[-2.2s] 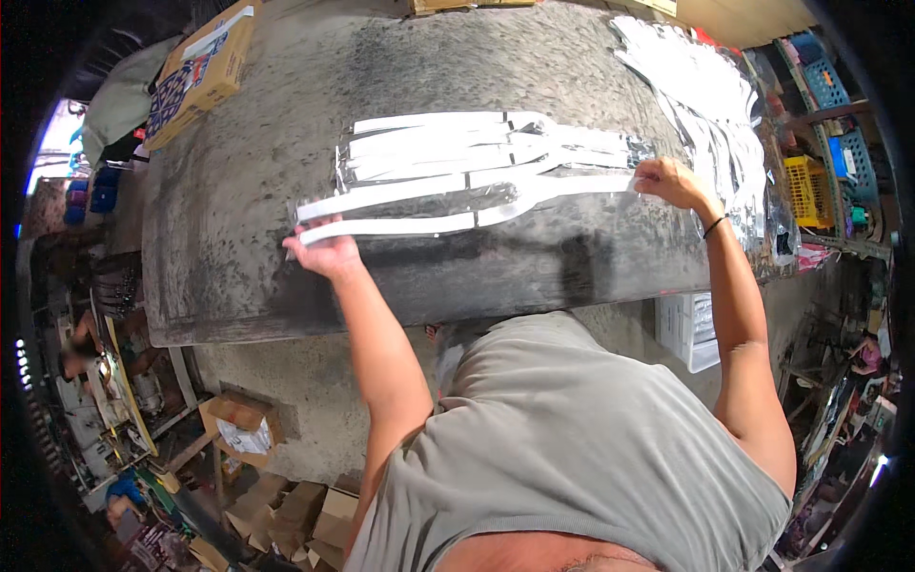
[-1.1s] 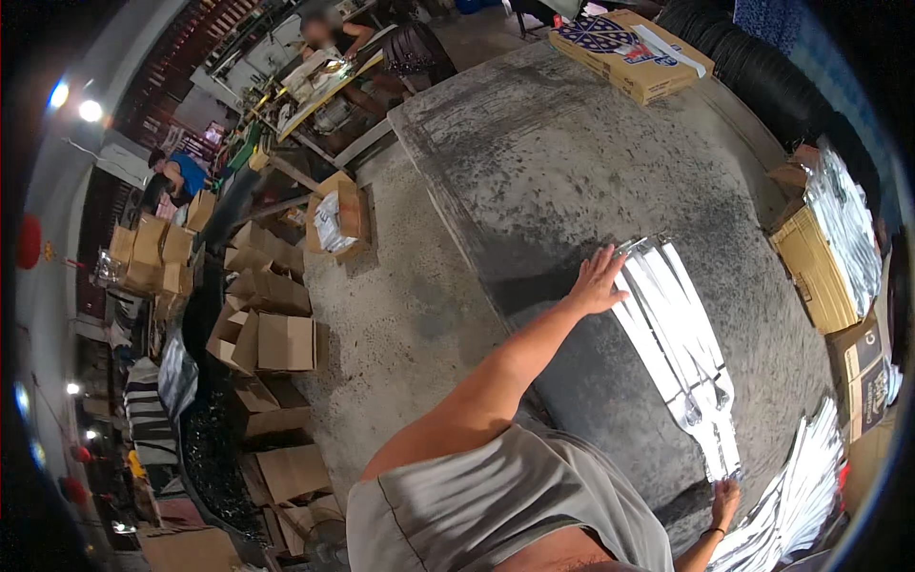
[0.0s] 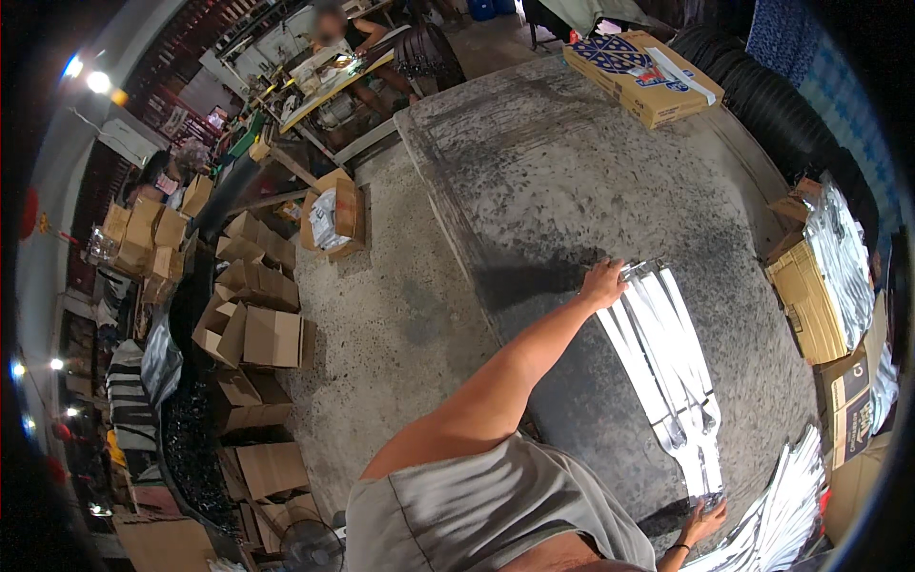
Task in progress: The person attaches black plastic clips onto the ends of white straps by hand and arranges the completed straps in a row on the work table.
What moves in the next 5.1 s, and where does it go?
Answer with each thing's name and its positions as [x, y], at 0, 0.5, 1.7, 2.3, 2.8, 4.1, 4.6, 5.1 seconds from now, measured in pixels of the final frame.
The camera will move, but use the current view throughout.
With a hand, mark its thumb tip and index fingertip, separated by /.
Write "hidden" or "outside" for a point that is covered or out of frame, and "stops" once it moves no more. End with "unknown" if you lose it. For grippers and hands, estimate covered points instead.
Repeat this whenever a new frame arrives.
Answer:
left hand: [625, 288]/[618, 259] [616, 371]/[642, 323] unknown
right hand: [703, 502]/[724, 498] [688, 489]/[716, 493] unknown

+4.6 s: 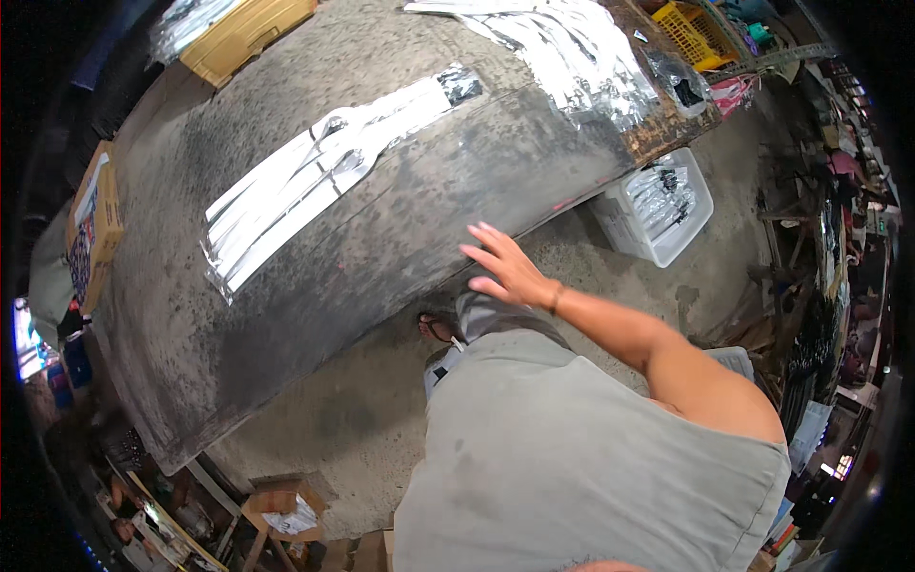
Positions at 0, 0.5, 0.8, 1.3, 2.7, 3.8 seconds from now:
left hand: [407, 418]/[407, 420] [467, 324]/[449, 338] [523, 309]/[503, 323] [545, 325]/[531, 347] [525, 332]/[523, 337] [453, 342]/[449, 348]
right hand: [475, 284]/[468, 248] [601, 244]/[589, 266] [611, 221]/[609, 233] unknown

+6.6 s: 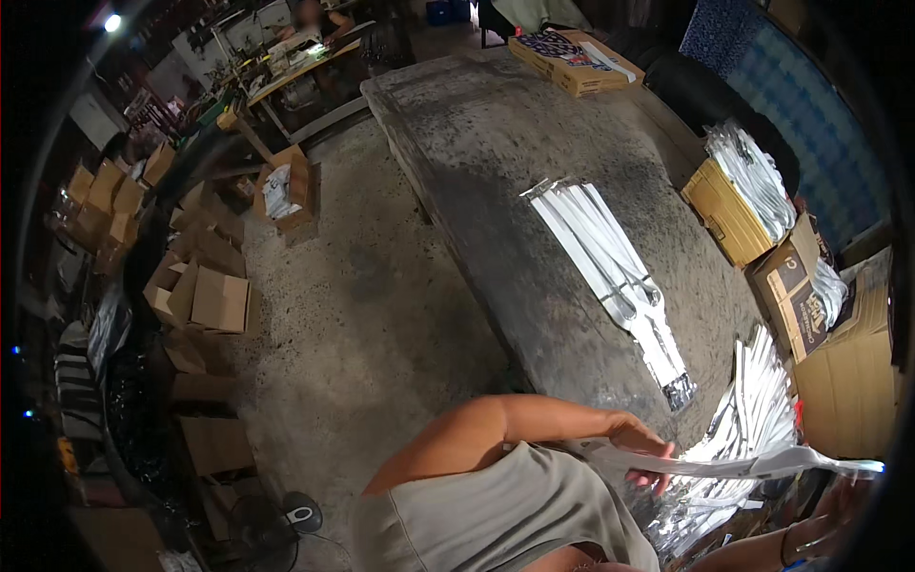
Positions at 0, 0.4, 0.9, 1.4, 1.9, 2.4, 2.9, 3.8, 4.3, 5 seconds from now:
white Y-shaped strap in clear sleeve: [743, 466] [721, 468] [618, 427] [595, 391] [602, 390] [612, 404] [608, 402] [615, 411] [615, 411] [603, 404]
left hand: [672, 463]/[655, 493] [590, 443]/[600, 440] [542, 364]/[562, 350] [535, 304]/[556, 274] [574, 410]/[591, 408] [579, 444]/[595, 437] [590, 461]/[607, 441] [573, 483]/[563, 483] [556, 484]/[541, 486] [620, 467]/[631, 456]

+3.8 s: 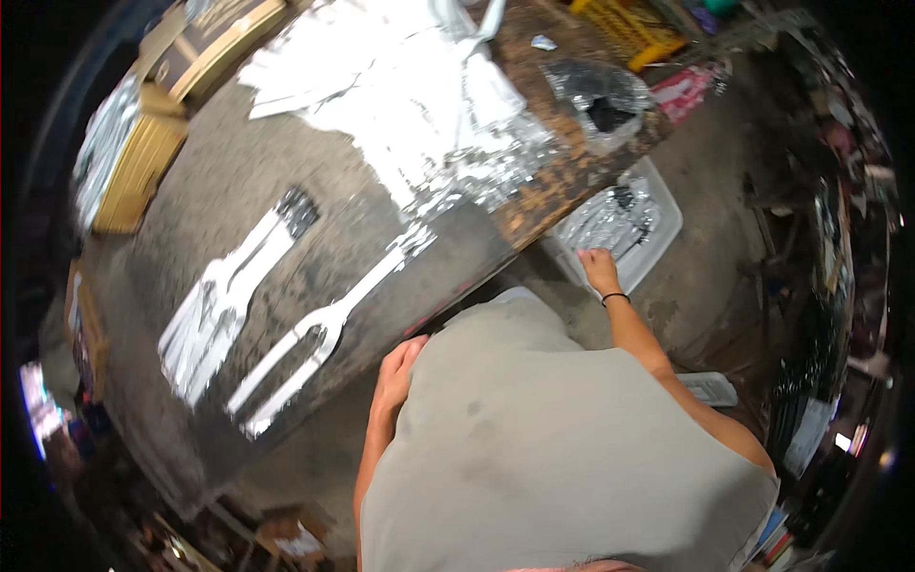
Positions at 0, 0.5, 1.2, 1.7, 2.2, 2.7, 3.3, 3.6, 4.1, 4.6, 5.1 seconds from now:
white Y-shaped strap in clear sleeve: [307, 340] [307, 340] [313, 343] [310, 344] [293, 361] [265, 388] [264, 381] [269, 377] [261, 384] [269, 375] [270, 374]
black plastic clip: hidden hidden hidden hidden hidden [311, 300] [305, 305] [306, 305] [308, 303] [297, 287] [284, 268]
left hand: [417, 345]/[426, 341] [431, 344]/[442, 346] [403, 267]/[386, 257] [399, 268]/[383, 257] [332, 269]/[320, 280] [260, 305]/[264, 297] [253, 314]/[264, 305] [270, 313]/[284, 302] [252, 317]/[257, 301] [278, 306]/[288, 296] [317, 306]/[318, 298]
right hand: [580, 253]/[587, 261] [604, 128]/[607, 127] [619, 117]/[620, 113] [642, 136]/[639, 129] [551, 134]/[548, 136] [298, 320]/[299, 312] [295, 326]/[302, 322] [285, 322]/[296, 320] [297, 323]/[305, 318] [295, 316]/[303, 317] [273, 295]/[277, 288]

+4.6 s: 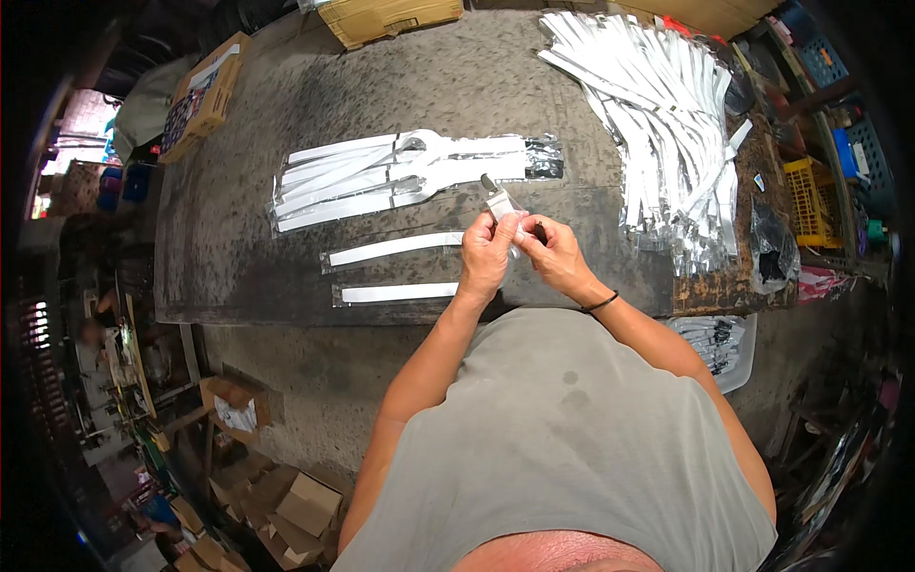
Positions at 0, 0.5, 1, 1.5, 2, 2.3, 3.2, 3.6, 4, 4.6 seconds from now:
black plastic clip: [546, 215] [561, 193] [590, 197] [598, 178] [599, 183] [585, 187] [585, 250] [584, 237] [577, 222] [579, 224]
left hand: [510, 215]/[519, 214] [539, 242]/[539, 237] [564, 228]/[552, 177] [555, 208]/[555, 196] [551, 200]/[558, 198] [545, 205]/[554, 192] [574, 266]/[579, 257] [582, 278]/[575, 279] [562, 251]/[557, 221] [564, 245]/[565, 239]
right hand: [517, 235]/[518, 241] [533, 204]/[533, 202] [559, 200]/[556, 199] [564, 180]/[563, 180] [586, 153]/[569, 164] [607, 168]/[558, 146] [592, 239]/[565, 200] [586, 227]/[590, 237] [586, 213]/[590, 227] [580, 222]/[587, 232]

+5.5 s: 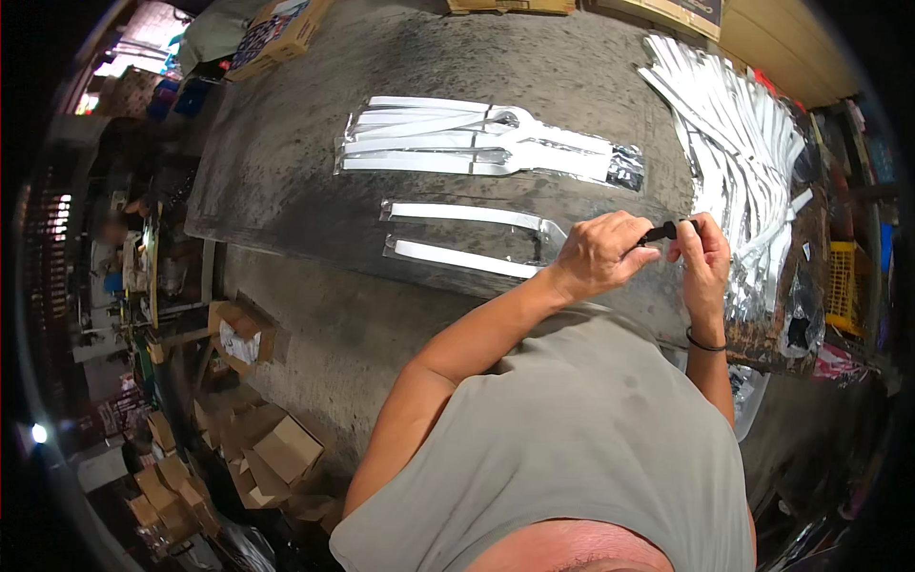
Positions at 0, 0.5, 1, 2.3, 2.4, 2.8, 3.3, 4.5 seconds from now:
white Y-shaped strap in clear sleeve: [536, 246] [537, 245] [536, 246] [529, 241] [527, 238] [530, 235] [504, 238] [649, 336]
black plastic clip: [666, 230] [658, 226] [663, 223] [672, 208] [672, 201] [675, 185] [689, 220] hidden
left hand: [651, 254]/[646, 228] [642, 241]/[641, 219] [644, 237]/[640, 222] [636, 239]/[629, 174] [632, 236]/[633, 200] [654, 207]/[650, 202] [663, 249]/[665, 221] [600, 354]/[617, 350]
right hand: [684, 221]/[680, 238] [667, 218]/[668, 246] [668, 220]/[666, 236] [683, 198]/[681, 209] [678, 193]/[680, 203] [689, 174]/[692, 182] [700, 211]/[706, 207] unknown

